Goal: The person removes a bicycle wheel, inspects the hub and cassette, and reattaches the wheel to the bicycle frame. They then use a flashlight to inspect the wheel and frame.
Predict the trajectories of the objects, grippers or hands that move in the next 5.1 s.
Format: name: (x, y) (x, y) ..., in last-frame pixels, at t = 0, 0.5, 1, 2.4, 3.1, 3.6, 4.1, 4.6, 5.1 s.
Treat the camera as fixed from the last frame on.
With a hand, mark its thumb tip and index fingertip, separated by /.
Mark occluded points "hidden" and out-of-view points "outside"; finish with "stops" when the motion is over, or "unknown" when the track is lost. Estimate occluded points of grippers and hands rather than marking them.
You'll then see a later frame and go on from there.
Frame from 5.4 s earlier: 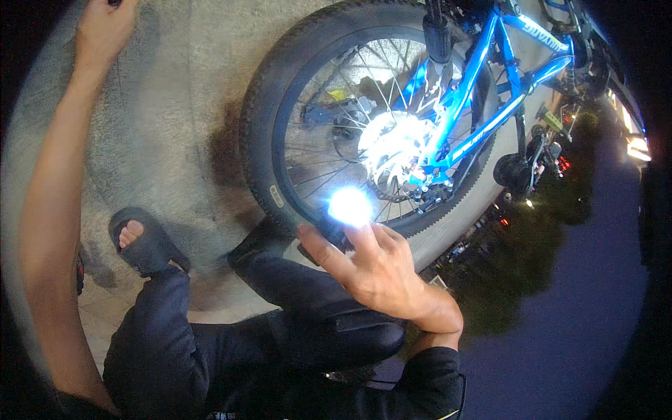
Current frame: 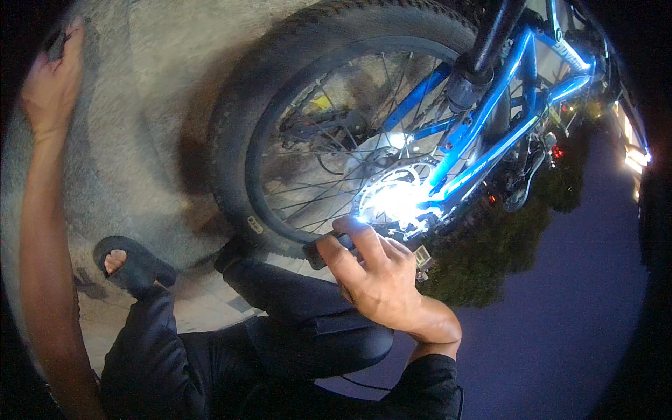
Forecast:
blue bicycle with yellow-green decals: (525, 89) (525, 89) (525, 89) (525, 89) (525, 89) (525, 89) (511, 34) (502, 27) (531, 46)
small black flashlight: (334, 241) (315, 254) (342, 278) (439, 312) (493, 252) (549, 170) (574, 110) (579, 111) (620, 130)
small dark hand tool: hidden hidden hidden (379, 324) (418, 289) hidden hidden hidden hidden
right hand: (339, 263)/(324, 242) (325, 273)/(307, 252) (330, 309)/(324, 297) (435, 316)/(448, 306) (487, 259)/(493, 247) (546, 166)/(543, 165) (568, 102)/(568, 100) (574, 104)/(574, 101) (617, 128)/(619, 125)

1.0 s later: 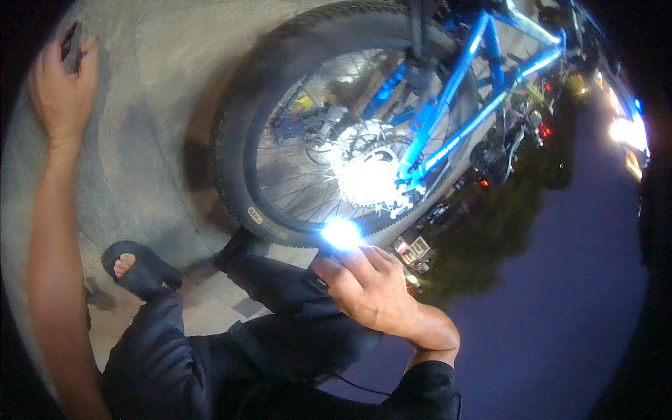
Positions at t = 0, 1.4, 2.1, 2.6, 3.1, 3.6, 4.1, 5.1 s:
blue bicycle with yellow-green decals: (499, 73) (499, 73) (499, 73) (499, 73) (481, 21) (470, 15) (497, 29) (465, 22)
small black flashlight: (335, 249) (437, 285) (483, 225) (530, 142) (549, 82) (554, 82) (596, 94) hidden
small dark hand tool: hidden (380, 302) (414, 267) hidden hidden hidden hidden hidden
right hand: (328, 280)/(321, 267) (433, 290)/(444, 278) (478, 232)/(482, 220) (526, 138)/(524, 138) (542, 75)/(541, 73) (548, 76)/(548, 73) (593, 93)/(595, 89) unknown

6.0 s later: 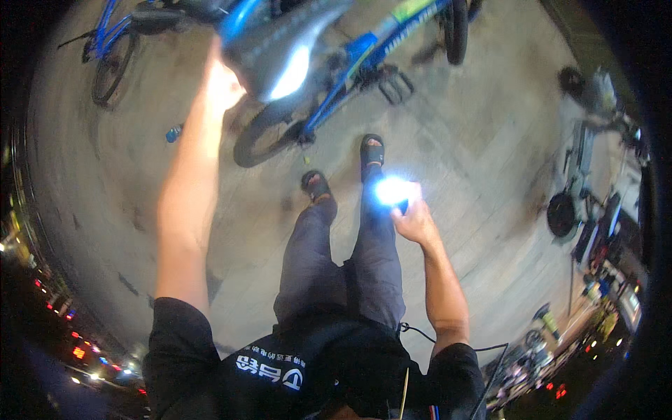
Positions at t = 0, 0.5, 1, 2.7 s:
blue bicycle with yellow-green decals: (362, 58) (311, 105) stops
small black flashlight: (397, 196) (358, 242) (338, 226) (116, 130)
left hand: (215, 40)/(247, 51) (236, 176)/(243, 183) (243, 288)/(245, 290) (145, 261)/(150, 265)
right hand: (395, 205)/(401, 187) (357, 248)/(364, 238) (336, 231)/(344, 222) (113, 135)/(119, 130)

